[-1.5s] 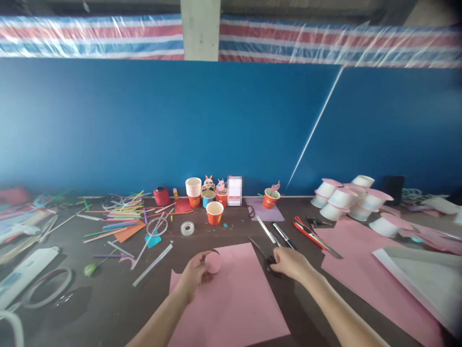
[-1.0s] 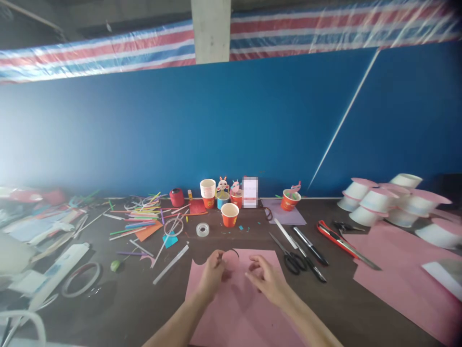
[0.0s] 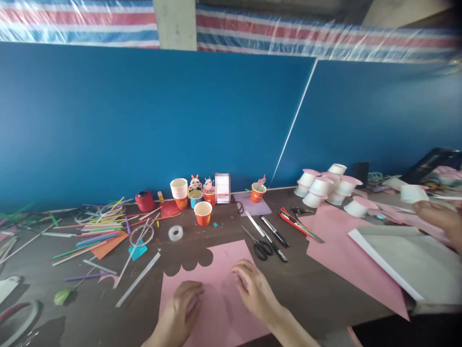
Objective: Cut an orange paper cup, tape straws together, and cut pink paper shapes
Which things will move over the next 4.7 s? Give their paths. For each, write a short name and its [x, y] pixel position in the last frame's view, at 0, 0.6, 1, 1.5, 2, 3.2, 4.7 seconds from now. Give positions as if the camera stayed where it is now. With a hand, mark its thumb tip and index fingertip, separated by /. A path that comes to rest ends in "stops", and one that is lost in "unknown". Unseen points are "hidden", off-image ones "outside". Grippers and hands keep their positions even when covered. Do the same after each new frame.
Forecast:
clear plastic ruler: [139, 279] [139, 279] [139, 279] [142, 275] [200, 288] stops
left hand: [198, 300]/[205, 291] [206, 294]/[211, 273] [169, 265]/[173, 256] [157, 263]/[156, 263] [203, 266]/[204, 269] [205, 268]/[205, 266] [206, 271]/[205, 266]
right hand: [244, 279]/[231, 276] [237, 276]/[229, 270] [237, 272]/[229, 266] [236, 270]/[227, 268] [228, 267]/[224, 265] [220, 264]/[220, 251] [224, 272]/[215, 269]

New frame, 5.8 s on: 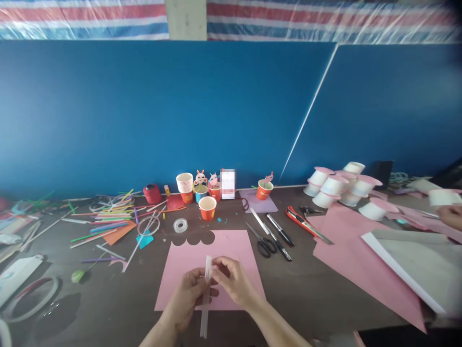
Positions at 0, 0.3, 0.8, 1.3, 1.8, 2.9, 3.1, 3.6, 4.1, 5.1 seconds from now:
clear plastic ruler: [206, 295] [207, 301] [184, 277] [175, 267] [168, 271] stops
slim black and white pen: [279, 244] [279, 244] [279, 244] [279, 244] [279, 244] [279, 244] [279, 244] [275, 236] [234, 258] [254, 248]
left hand: [211, 276]/[213, 275] [208, 294]/[211, 298] [188, 276]/[185, 272] [180, 276]/[181, 263] [205, 292]/[209, 265] [204, 297]/[210, 273] [201, 296]/[207, 272] [220, 271]/[222, 253] [228, 281]/[232, 274] [223, 277]/[226, 256]
right hand: [214, 269]/[213, 271] [215, 262]/[218, 270] [233, 239]/[229, 234] [252, 269]/[243, 261] [238, 270]/[231, 261] [231, 261]/[225, 255] [257, 245]/[252, 241] [284, 247]/[283, 243] [231, 275]/[229, 270] [255, 252]/[261, 256]

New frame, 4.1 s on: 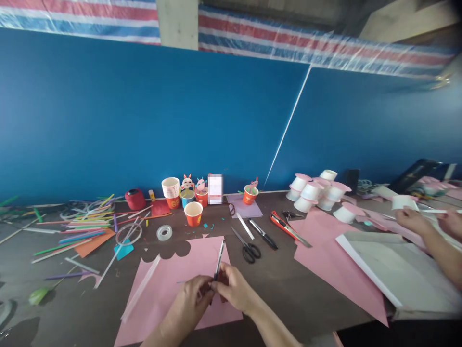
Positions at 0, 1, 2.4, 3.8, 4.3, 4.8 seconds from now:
slim black and white pen: [218, 265] [239, 253] [235, 246] hidden [237, 250] [237, 250]
small blue paper scrap: [206, 226] [206, 226] [206, 226] [205, 224] [211, 248] [204, 268]
left hand: [211, 290]/[215, 283] [207, 286]/[210, 264] [206, 288]/[208, 263] [193, 295]/[197, 267] [194, 284]/[199, 261] [202, 268]/[201, 270]
right hand: [214, 284]/[212, 278] [240, 258]/[245, 261] [232, 255]/[229, 250] [206, 227]/[204, 225] [212, 247]/[210, 246] [206, 268]/[204, 269]

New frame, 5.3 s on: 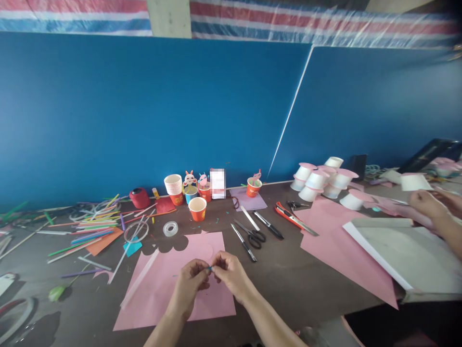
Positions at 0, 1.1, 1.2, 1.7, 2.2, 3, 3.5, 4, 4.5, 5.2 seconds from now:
small blue paper scrap: [210, 269] [212, 271] [212, 271] [211, 273] [211, 276] [209, 275] [209, 278] [210, 276] [214, 279] [219, 274]
left hand: [209, 269]/[208, 269] [210, 271]/[207, 270] [210, 270]/[206, 270] [210, 271]/[208, 269] [211, 273]/[210, 280] [205, 271]/[208, 276] [209, 275]/[209, 281] [212, 278]/[211, 282] [217, 283]/[215, 288] [220, 276]/[219, 282]
right hand: [214, 268]/[213, 268] [216, 271]/[212, 271] [216, 270]/[212, 268] [214, 272]/[213, 276] [215, 273]/[213, 277] [214, 271]/[215, 277] [213, 272]/[215, 279] [213, 273]/[215, 279] [220, 279]/[219, 283] [222, 273]/[222, 278]

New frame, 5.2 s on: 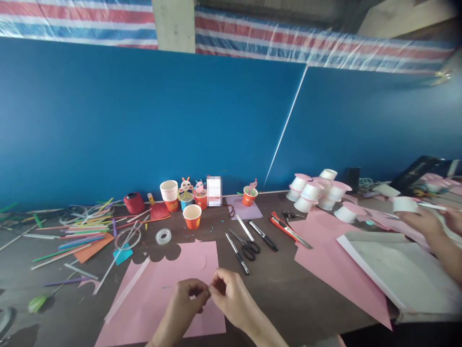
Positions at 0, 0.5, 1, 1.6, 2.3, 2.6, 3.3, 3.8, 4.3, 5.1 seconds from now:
black-handled scissors: [245, 245] [245, 245] [245, 245] [245, 245] [245, 245] [245, 245] [245, 245] [245, 245] [238, 255] [209, 302]
small blue paper scrap: [209, 287] [204, 269] [205, 273] [206, 275] [206, 279] [205, 280] [203, 280] [194, 276] stops
left hand: [211, 289]/[210, 296] [203, 270]/[202, 275] [204, 270]/[204, 276] [204, 274]/[205, 279] [204, 276]/[205, 284] [206, 278]/[206, 286] [206, 281]/[205, 288] [195, 278]/[194, 277] [192, 275]/[191, 274] [196, 277]/[192, 278]
right hand: [213, 286]/[213, 292] [207, 272]/[208, 278] [208, 274]/[211, 282] [209, 277]/[210, 283] [210, 281]/[210, 287] [208, 281]/[210, 288] [209, 282]/[210, 289] [251, 250]/[249, 246] [243, 262]/[243, 260] [210, 317]/[216, 313]

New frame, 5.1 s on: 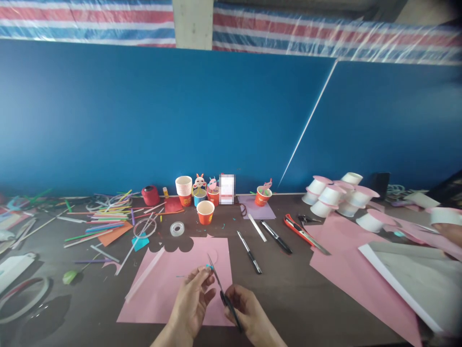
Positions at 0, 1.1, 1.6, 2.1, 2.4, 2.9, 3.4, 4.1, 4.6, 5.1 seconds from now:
black-handled scissors: [223, 294] [225, 296] [231, 297] [235, 295] [236, 294] [236, 292] [238, 291] stops
small blue paper scrap: [209, 267] [211, 269] [213, 272] [215, 275] stops
left hand: [210, 269]/[206, 270] [211, 269]/[208, 271] [213, 271]/[211, 273] [212, 273]/[211, 276] [212, 273]/[212, 277] [212, 274]/[212, 279] [214, 275]/[214, 280] stops
right hand: [224, 308]/[229, 306] [227, 310]/[231, 309] [232, 312]/[239, 311] [242, 315]/[245, 307] [247, 311]/[248, 304] [249, 304]/[251, 299] [250, 303]/[253, 301] [252, 301]/[256, 299] [254, 305]/[258, 301] [255, 307]/[260, 301]

